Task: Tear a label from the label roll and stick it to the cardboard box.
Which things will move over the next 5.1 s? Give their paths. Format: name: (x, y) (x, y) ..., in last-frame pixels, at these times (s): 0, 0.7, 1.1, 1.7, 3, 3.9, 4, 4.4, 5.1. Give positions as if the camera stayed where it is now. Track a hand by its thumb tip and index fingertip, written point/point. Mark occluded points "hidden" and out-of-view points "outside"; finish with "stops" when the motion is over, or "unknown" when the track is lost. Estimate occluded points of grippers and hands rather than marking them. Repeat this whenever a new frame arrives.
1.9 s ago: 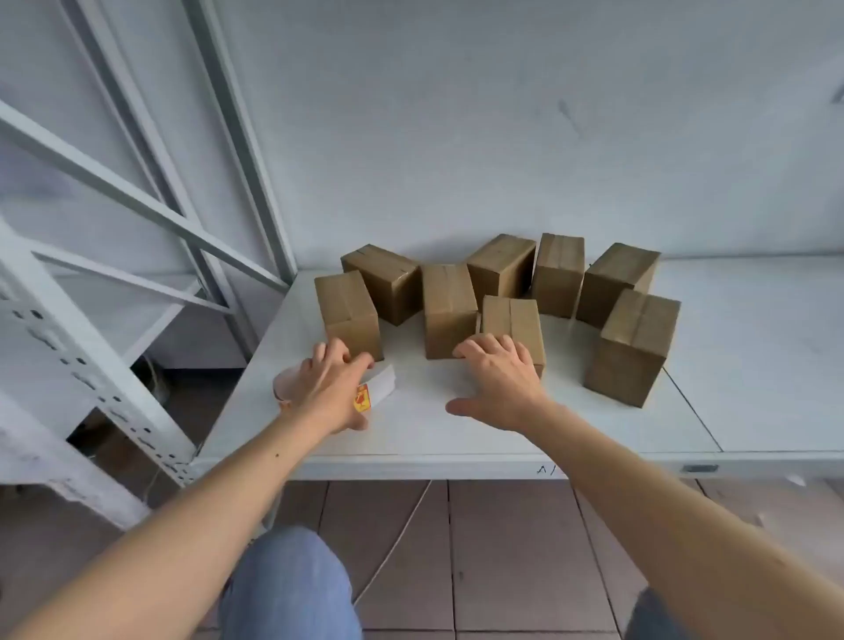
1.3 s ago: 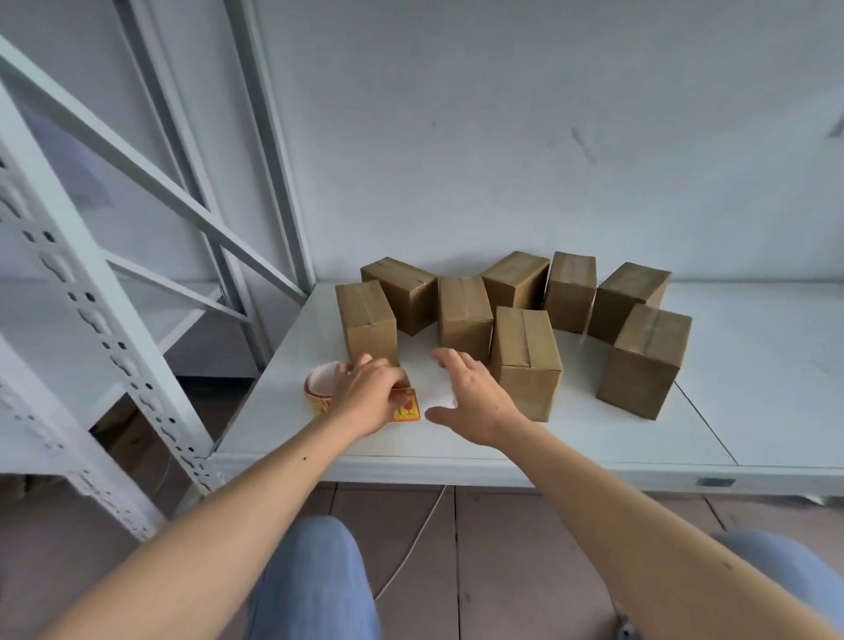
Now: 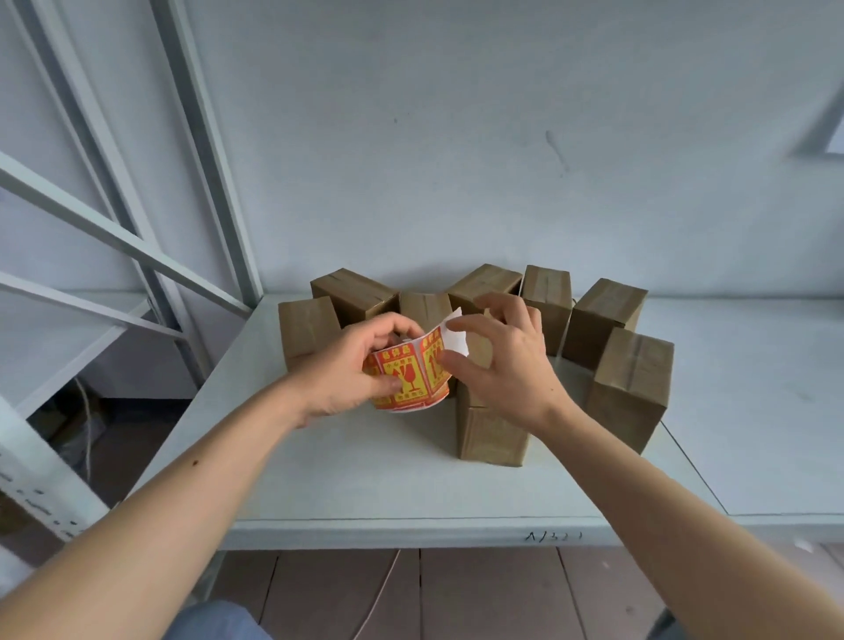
roll of red and yellow labels: (406, 372) (393, 374) (370, 415) (366, 412) (366, 412) (366, 412) (366, 412) (366, 412) (352, 426)
red and yellow fragile label: (437, 359) (496, 335) (499, 348) (502, 354) (499, 365) (497, 368) (498, 366) (540, 341) (540, 341)
left hand: (403, 384)/(422, 342) (385, 382)/(420, 353) (372, 425)/(391, 394) (477, 373)/(469, 344) (496, 367)/(472, 358) (495, 385)/(472, 348) (495, 387)/(470, 348) (436, 376)/(445, 343) (362, 417)/(371, 402)
right hand: (441, 351)/(446, 322) (513, 326)/(515, 325) (500, 342)/(510, 329) (496, 349)/(509, 328) (491, 349)/(527, 324) (480, 345)/(523, 336) (485, 362)/(522, 343) (522, 346)/(532, 335) (453, 370)/(445, 366)

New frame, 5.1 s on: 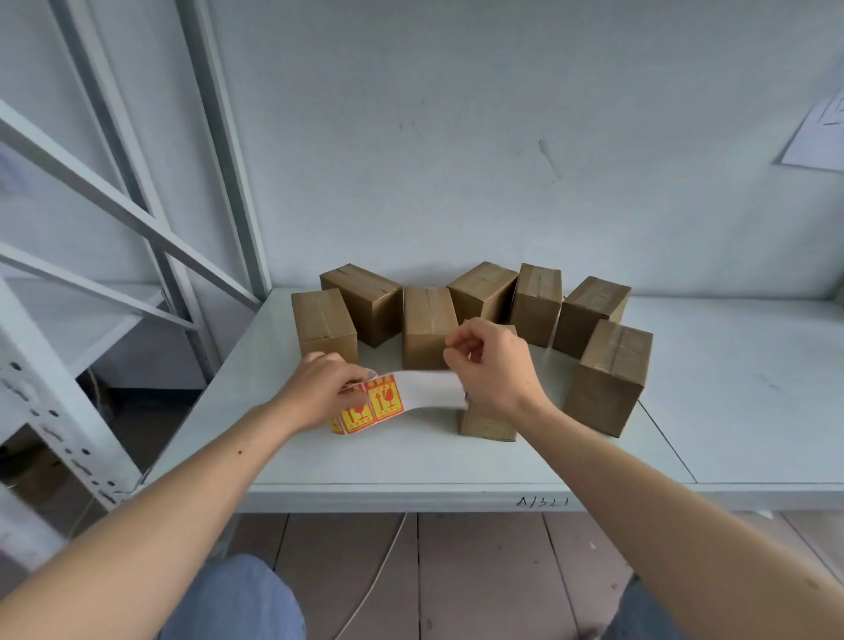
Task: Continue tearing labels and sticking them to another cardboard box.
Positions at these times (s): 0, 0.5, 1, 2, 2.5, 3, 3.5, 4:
roll of red and yellow labels: (361, 402) (405, 383) (402, 388) (365, 416) stops
small brown cardboard box: (430, 326) (430, 326) (430, 326) (430, 326) (446, 376) (448, 375) (441, 377) (441, 377)
red and yellow fragile label: (385, 397) (424, 367) (449, 369) (451, 305) (474, 353) (452, 320) (442, 325) (439, 324)
left hand: (371, 394)/(378, 382) (404, 377)/(408, 373) (411, 372)/(410, 375) (422, 349)/(407, 329) (450, 393)/(412, 377) (443, 368)/(424, 325) (444, 369)/(424, 329) (446, 350)/(425, 337)
right hand: (455, 349)/(448, 346) (410, 374)/(419, 347) (430, 367)/(439, 366) (449, 316)/(452, 319) (468, 359)/(474, 365) (446, 333)/(460, 329) (440, 338)/(456, 331) (437, 342)/(459, 317)

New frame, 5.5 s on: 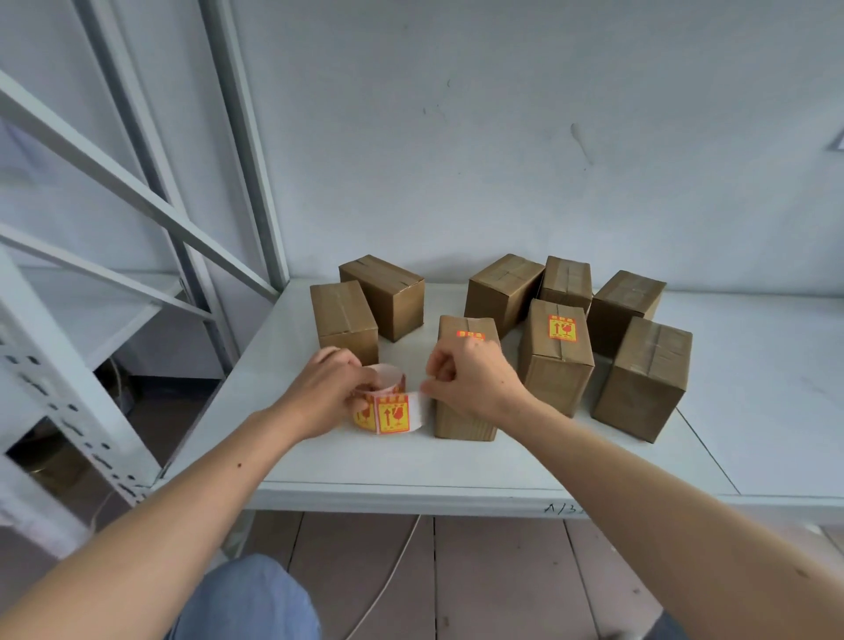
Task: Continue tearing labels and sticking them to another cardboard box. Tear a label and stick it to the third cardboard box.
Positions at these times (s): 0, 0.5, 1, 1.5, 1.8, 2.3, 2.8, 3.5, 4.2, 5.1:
roll of red and yellow labels: (382, 399) (403, 369) (402, 371) (400, 377) (383, 375) (347, 399) stops
small brown cardboard box: (467, 379) (467, 379) (467, 379) (467, 379) (467, 379) (474, 328) (471, 319) stops
small brown cardboard box: (344, 321) (344, 321) (344, 321) (344, 321) (344, 321) (344, 321) (343, 319) (394, 285) (474, 425) (473, 416)
red and yellow fragile label: (392, 413) (418, 360) (418, 364) (418, 377) (423, 366) (433, 380) (360, 342) (410, 302) (488, 407) (466, 379)
red and yellow fragile label: hidden hidden hidden hidden (376, 385) (342, 428) stops
left hand: (369, 397)/(384, 382) (400, 366)/(415, 349) (396, 371)/(417, 343) (394, 373)/(418, 344) (378, 372)/(402, 347) (389, 401)/(371, 383) (353, 351)/(317, 319) (395, 313)/(379, 282) (482, 454)/(448, 408) (460, 411)/(439, 343)
right hand: (423, 381)/(430, 374) (404, 371)/(427, 333) (410, 367)/(425, 341) (413, 367)/(421, 352) (426, 356)/(436, 358) (430, 369)/(441, 369) (362, 326)/(366, 328) (418, 298)/(430, 297) (507, 420)/(508, 418) (457, 359)/(467, 363)

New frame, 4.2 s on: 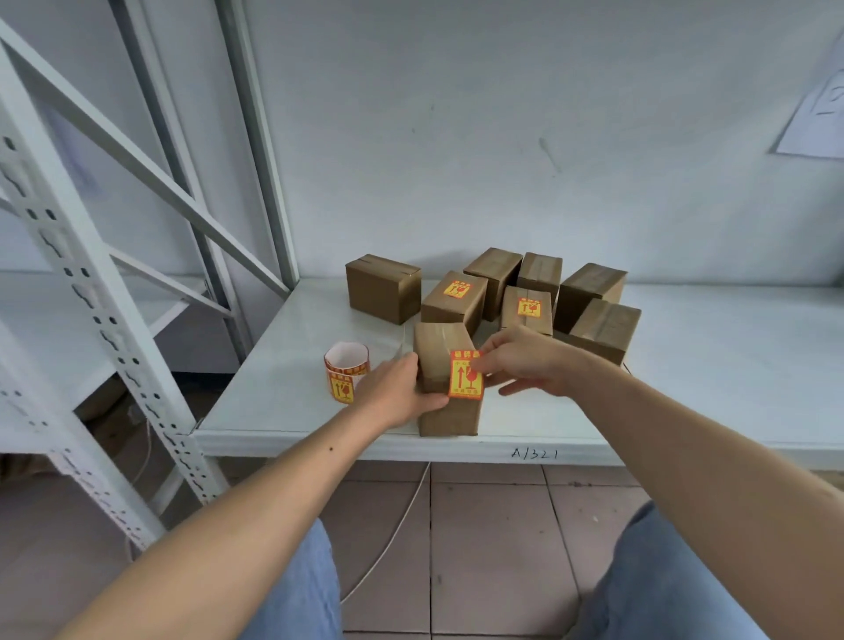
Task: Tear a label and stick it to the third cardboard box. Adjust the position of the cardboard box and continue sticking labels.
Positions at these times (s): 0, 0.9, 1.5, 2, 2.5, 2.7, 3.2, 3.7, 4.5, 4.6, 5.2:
small brown cardboard box: (447, 377) (449, 376) (449, 376) (449, 376) (449, 376) (449, 376) (444, 366) (442, 323) (442, 290) stops
small brown cardboard box: (384, 288) (384, 288) (384, 288) (384, 288) (384, 288) (384, 288) (384, 288) (384, 288) (383, 283) (382, 284) (390, 244)
red and yellow fragile label: (466, 373) (446, 346) (445, 349) (446, 354) (444, 351) (445, 351) (444, 286) stops
left hand: (452, 397)/(427, 366) (436, 367)/(422, 318) (443, 345)/(425, 319) (443, 349)/(423, 318) (441, 347)/(423, 319) (445, 353)/(423, 317) (400, 371)/(381, 329) (394, 321)/(376, 304) (385, 300)/(347, 266) (385, 299)/(353, 272) (384, 273)/(361, 219)
right hand: (470, 367)/(471, 367) (436, 329)/(445, 333) (433, 334)/(446, 340) (441, 323)/(462, 323) (444, 352)/(463, 329) (443, 332)/(466, 322) (438, 381)/(443, 334) (439, 329)/(452, 302) (401, 299)/(410, 270) (398, 295)/(410, 270) (390, 274)/(422, 229)

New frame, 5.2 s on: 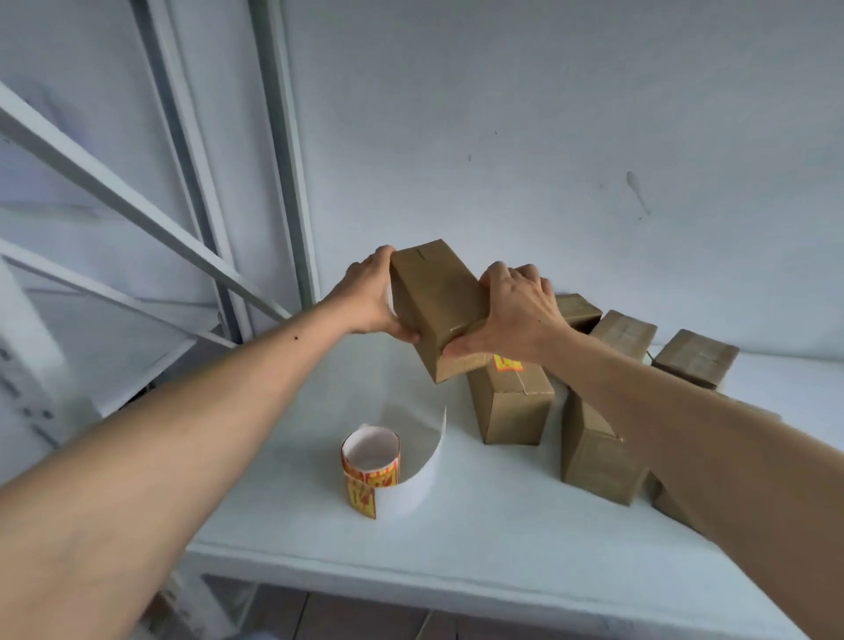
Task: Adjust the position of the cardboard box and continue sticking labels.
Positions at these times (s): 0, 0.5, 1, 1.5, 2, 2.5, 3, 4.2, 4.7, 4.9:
roll of red and yellow labels: (373, 466) (373, 466) (373, 466) (374, 473) (424, 432) (410, 420) (371, 469) (362, 459) stops
small brown cardboard box: (439, 309) (514, 465) (514, 503) (517, 489) stops
red and yellow fragile label: (361, 497) (361, 497) (361, 497) (367, 493) (439, 429) (456, 417) (522, 431) (512, 433) stops
left hand: (428, 345)/(402, 268) (482, 499)/(465, 358) (431, 528)/(451, 394) (346, 459)/(372, 455) (413, 441)/(427, 429) (405, 423)/(416, 416) (385, 472)/(385, 452) (516, 445)/(488, 410) stops
right hand: (438, 352)/(482, 289) (502, 540)/(556, 418) (500, 556)/(524, 448) (468, 503)/(507, 431) (436, 431)/(448, 403) (462, 415)/(470, 413) (525, 427)/(530, 431) (508, 421)/(528, 420) (505, 426)/(538, 409) (504, 420)/(543, 407)

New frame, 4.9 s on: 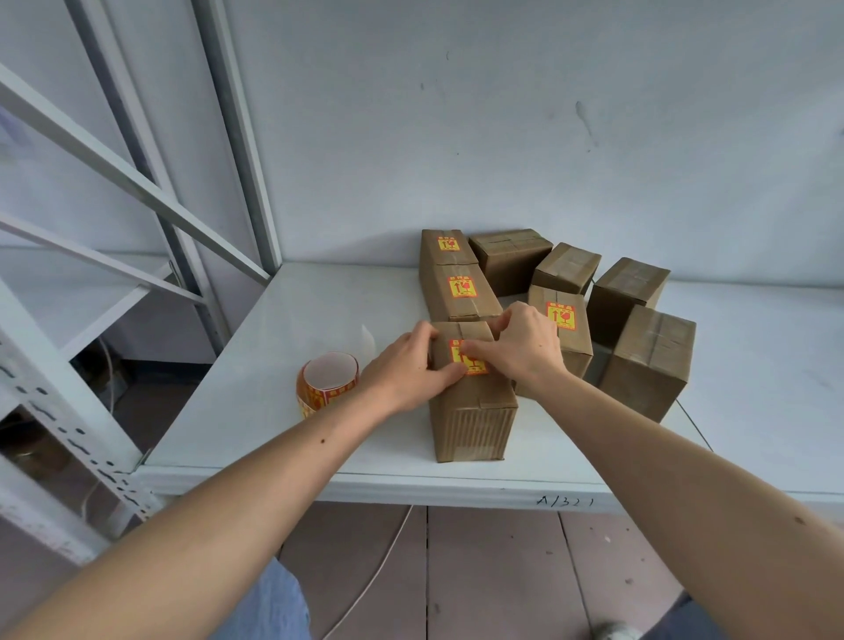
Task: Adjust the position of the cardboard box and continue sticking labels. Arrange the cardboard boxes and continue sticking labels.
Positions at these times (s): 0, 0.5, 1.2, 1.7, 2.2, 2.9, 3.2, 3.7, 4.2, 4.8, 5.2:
small brown cardboard box: (472, 392) (472, 392) (435, 391) (412, 326) (416, 297) stops
small brown cardboard box: (510, 259) (510, 259) (510, 259) (510, 259) (510, 259) (506, 257) (516, 231) (513, 175) (460, 344) (442, 390) (439, 389)
red and yellow fragile label: (468, 356) (467, 357) (413, 284) stops
left hand: (468, 360)/(440, 331) (454, 337)/(432, 330) (409, 338)/(388, 337) (416, 323)/(401, 300) (426, 250)/(431, 228) (493, 273)/(473, 243) (508, 251)/(483, 208) (480, 221)/(472, 184) (457, 401)/(431, 318) (432, 437)/(401, 377) (313, 421)/(346, 369)
right hand: (458, 337)/(493, 325) (462, 345)/(488, 336) (454, 420)/(439, 352) (432, 329)/(432, 315) (529, 252)/(523, 239) (513, 264)/(537, 238) (523, 238)/(556, 203) (541, 185)/(571, 119) (501, 361)/(485, 281) (445, 435)/(451, 340) (416, 412)/(435, 324)

